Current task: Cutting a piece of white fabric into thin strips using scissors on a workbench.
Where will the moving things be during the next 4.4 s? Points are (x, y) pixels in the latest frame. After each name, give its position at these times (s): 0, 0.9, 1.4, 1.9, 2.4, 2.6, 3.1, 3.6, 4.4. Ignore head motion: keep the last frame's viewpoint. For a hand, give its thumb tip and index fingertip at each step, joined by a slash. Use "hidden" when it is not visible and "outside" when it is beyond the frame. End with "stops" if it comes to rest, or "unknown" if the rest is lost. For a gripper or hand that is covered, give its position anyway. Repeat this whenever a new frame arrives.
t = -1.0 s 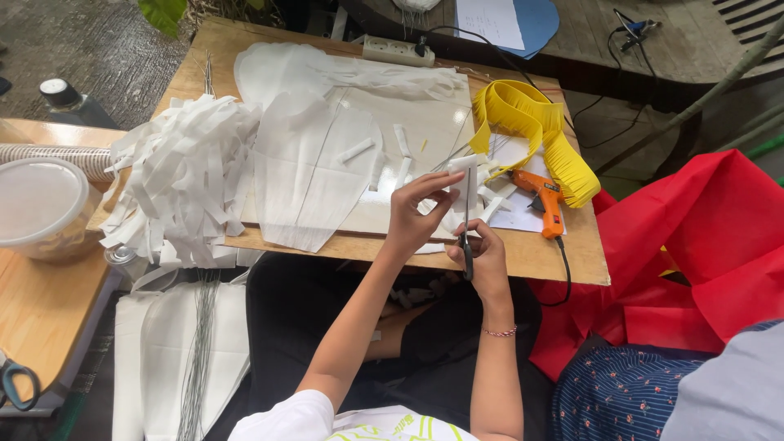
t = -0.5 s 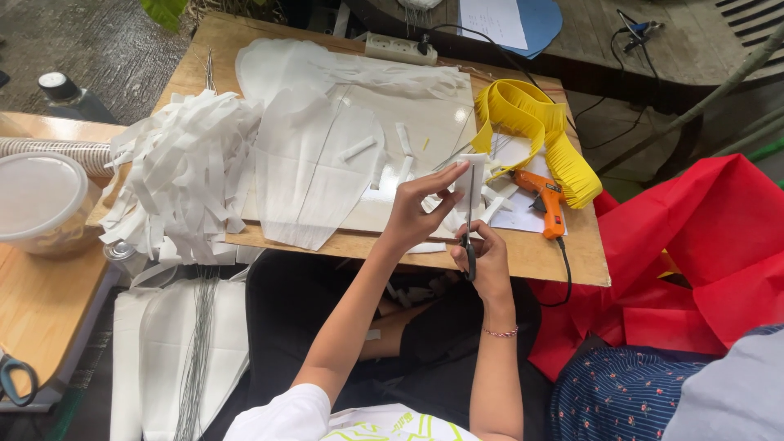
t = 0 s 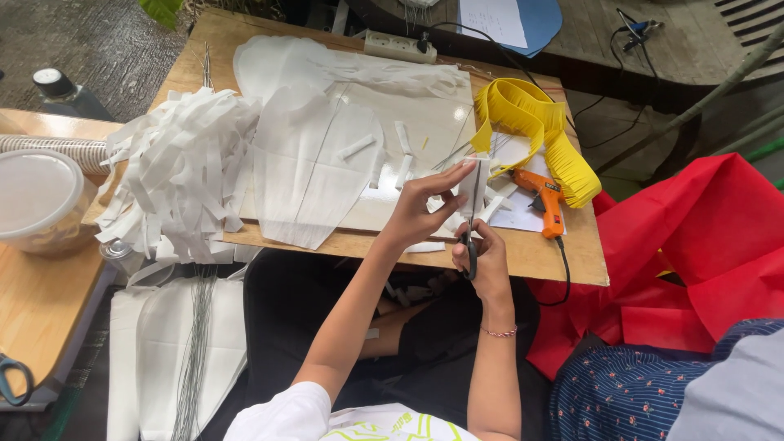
black-handled scissors: (472, 230) (470, 219) (473, 216) (493, 205) (486, 208) (440, 240) (501, 228) (510, 237) (474, 261)
small white fabric piece: (472, 186) (469, 192) (469, 195) (455, 192) (452, 209) (447, 209) (452, 231) (458, 230) (465, 215)
left hand: (465, 199)/(474, 160) (465, 205)/(476, 164) (466, 210)/(477, 169) (455, 203)/(460, 164) (438, 206)/(444, 188) (457, 226)/(449, 210) (456, 228)/(461, 214) (458, 219)/(447, 215) (466, 236)/(464, 190)
right hand: (451, 246)/(456, 234) (454, 229)/(452, 222) (456, 221)/(455, 220) (466, 210)/(477, 201) (473, 207)/(493, 199) (450, 229)/(455, 225) (463, 240)/(486, 228) (462, 245)/(486, 236) (461, 292)/(459, 257)

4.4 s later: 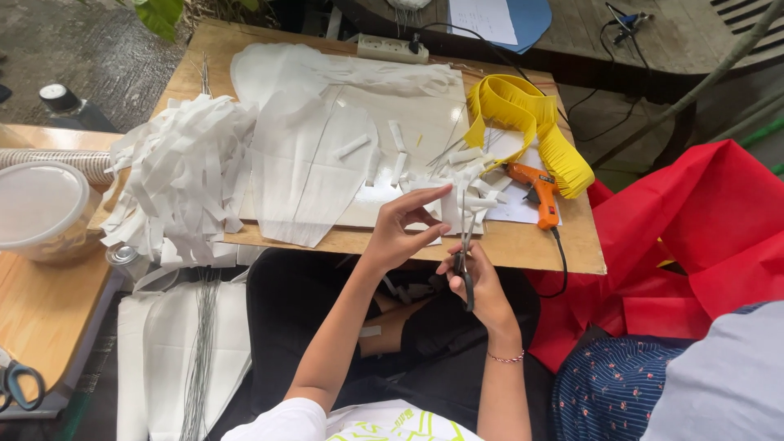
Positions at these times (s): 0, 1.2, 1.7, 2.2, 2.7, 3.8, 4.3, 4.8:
black-handled scissors: (464, 255) (464, 252) (468, 250) (468, 249) (468, 246) (475, 247) (480, 244) (484, 240)
small white fabric piece: (452, 208) (458, 210) (461, 212) (464, 212) (464, 209) (471, 216) (477, 222) (478, 224)
left hand: (454, 230)/(450, 184) (456, 231)/(457, 182) (461, 233)/(465, 184) (463, 232)/(468, 184) (466, 232)/(466, 181) (473, 237)/(478, 191) (478, 243)/(485, 195) (480, 246)/(488, 198)
right hand: (451, 285)/(451, 252) (447, 280)/(453, 256) (449, 276)/(456, 260) (451, 273)/(456, 255) (450, 271)/(456, 254) (457, 268)/(466, 250) (454, 261)/(476, 240) (462, 260)/(474, 239)

